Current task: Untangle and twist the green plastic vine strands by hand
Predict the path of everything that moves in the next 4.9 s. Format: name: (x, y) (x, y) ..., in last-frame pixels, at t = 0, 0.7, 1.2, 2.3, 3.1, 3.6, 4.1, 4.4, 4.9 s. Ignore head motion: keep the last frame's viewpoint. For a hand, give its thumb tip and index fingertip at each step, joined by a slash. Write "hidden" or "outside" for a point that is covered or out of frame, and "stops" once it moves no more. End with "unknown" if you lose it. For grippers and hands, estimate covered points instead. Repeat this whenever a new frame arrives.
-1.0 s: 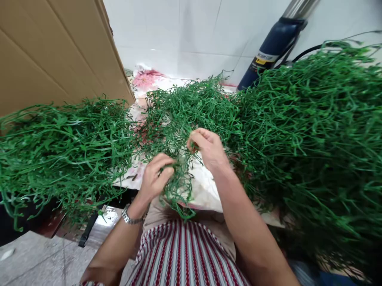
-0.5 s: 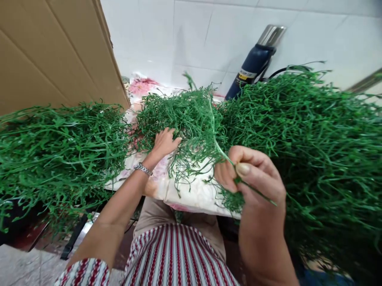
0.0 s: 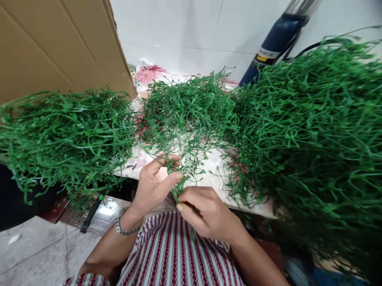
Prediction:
green plastic vine strand: (178, 187) (186, 190) (193, 187) (189, 185) (190, 192) (188, 192) (191, 198) (192, 213) (192, 208)
left hand: (176, 172)/(177, 162) (197, 200)/(196, 202) (194, 194)/(195, 192) (183, 189)/(189, 186) (189, 193)/(190, 193) (189, 193)/(192, 194) (189, 197)/(190, 200) (193, 212)/(181, 220) (191, 204)/(184, 212)
right hand: (181, 204)/(183, 210) (195, 184)/(186, 174) (199, 185)/(197, 178) (199, 189)/(195, 180) (196, 195)/(197, 196) (192, 199)/(193, 194) (193, 200)/(195, 204) (195, 210)/(200, 218) (190, 211)/(195, 206)

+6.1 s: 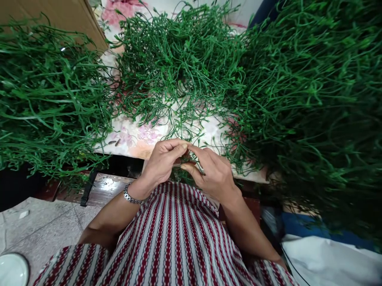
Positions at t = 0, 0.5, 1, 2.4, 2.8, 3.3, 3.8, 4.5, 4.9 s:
green plastic vine strand: (185, 160) (188, 162) (188, 166) (186, 181) (190, 172) (187, 180) (186, 199) (185, 171) (185, 173)
left hand: (190, 146)/(192, 148) (188, 161)/(188, 160) (189, 166)/(185, 167) (188, 180)/(183, 181) (187, 172)/(187, 177) (190, 176)/(185, 179) (192, 192)/(185, 197) (194, 152)/(185, 157) (195, 148)/(188, 151)
right hand: (185, 164)/(187, 145) (190, 164)/(189, 159) (192, 167)/(191, 164) (211, 171)/(208, 177) (190, 178)/(191, 172) (190, 179)/(191, 182) (192, 197)/(192, 199) (183, 175)/(188, 158) (190, 169)/(191, 155)

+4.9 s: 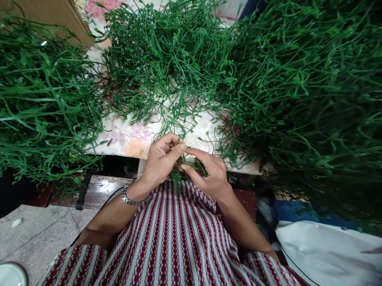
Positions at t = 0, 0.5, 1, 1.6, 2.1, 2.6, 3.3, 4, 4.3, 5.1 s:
green plastic vine strand: (180, 168) (183, 167) (185, 166) (187, 169) (187, 176) (178, 171) (192, 178) (179, 166) (180, 165) (179, 199)
left hand: (188, 143)/(182, 147) (189, 158)/(185, 156) (188, 156)/(187, 154) (191, 153)/(188, 155) (188, 153)/(184, 159) (185, 142)/(180, 147) (200, 166)/(202, 151) (181, 162)/(177, 163) (179, 163)/(179, 167) (183, 201)/(171, 209)
right hand: (185, 165)/(185, 150) (186, 167)/(186, 159) (181, 166)/(181, 158) (182, 169)/(185, 171) (187, 175)/(183, 176) (217, 169)/(212, 176) (198, 174)/(199, 176) (192, 163)/(183, 161) (192, 166)/(186, 164) (184, 203)/(190, 205)

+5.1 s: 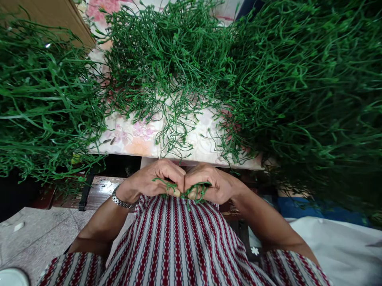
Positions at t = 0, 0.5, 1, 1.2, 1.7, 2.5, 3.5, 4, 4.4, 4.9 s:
green plastic vine strand: (184, 193) (176, 179) (183, 168) (188, 182) (199, 214) (179, 181) (181, 161) (180, 168) (178, 168) (171, 165)
left hand: (189, 195)/(177, 203) (178, 177)/(175, 183) (176, 164)/(182, 169) (176, 172)/(179, 180) (192, 219)/(183, 231) (189, 170)/(187, 176) (188, 148)/(186, 150) (187, 154)/(185, 155) (181, 159)/(181, 156) (176, 164)/(172, 160)
right hand: (189, 197)/(195, 199) (199, 174)/(200, 178) (179, 168)/(184, 168) (182, 178)/(191, 181) (212, 245)/(191, 220) (249, 134)/(255, 125) (186, 160)/(184, 164) (182, 165)/(186, 173) (183, 164)/(182, 167) (176, 167)/(174, 166)

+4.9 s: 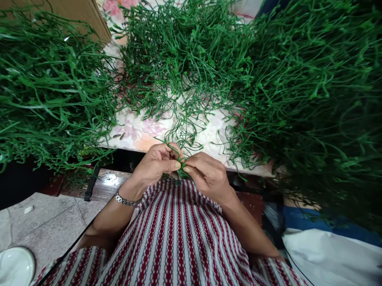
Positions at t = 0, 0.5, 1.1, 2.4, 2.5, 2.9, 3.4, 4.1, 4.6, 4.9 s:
green plastic vine strand: (181, 165) (182, 166) (182, 167) (182, 194) (187, 191) (181, 189) (168, 186) (177, 163) (163, 161) (177, 164)
left hand: (187, 165)/(182, 160) (185, 161)/(183, 163) (186, 167)/(182, 171) (191, 195)/(182, 201) (191, 190)/(184, 195) (188, 191)/(170, 188) (180, 174)/(166, 182) (187, 158)/(178, 168) (176, 131)/(170, 145) (182, 135)/(183, 148)
right hand: (185, 168)/(183, 166) (188, 165)/(186, 166) (194, 167)/(189, 169) (194, 197)/(197, 205) (192, 191)/(197, 199) (186, 190)/(197, 192) (198, 172)/(200, 183) (181, 169)/(192, 175) (205, 176)/(202, 181) (184, 175)/(187, 167)

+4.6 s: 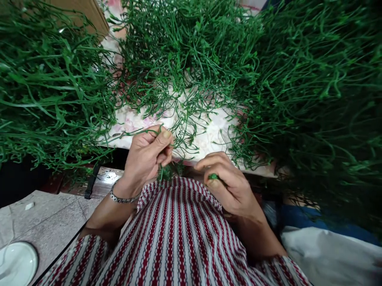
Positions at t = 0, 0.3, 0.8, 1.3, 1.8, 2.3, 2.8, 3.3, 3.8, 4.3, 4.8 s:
green plastic vine strand: (165, 163) (179, 165) (205, 170) (190, 162) (195, 153) (199, 158) (192, 165) (193, 162) (197, 160) (198, 162) (201, 165)
left hand: (179, 131)/(172, 145) (186, 135)/(186, 149) (203, 167)/(210, 164) (194, 142)/(185, 146) (197, 147)/(187, 148) (196, 155)/(192, 150) (191, 169)/(189, 167) (188, 164)/(190, 169) (187, 163)/(193, 165) (189, 166)/(190, 174) (186, 174)/(188, 181)
right hand: (209, 177)/(205, 182) (186, 176)/(189, 167) (206, 169)/(209, 177) unknown

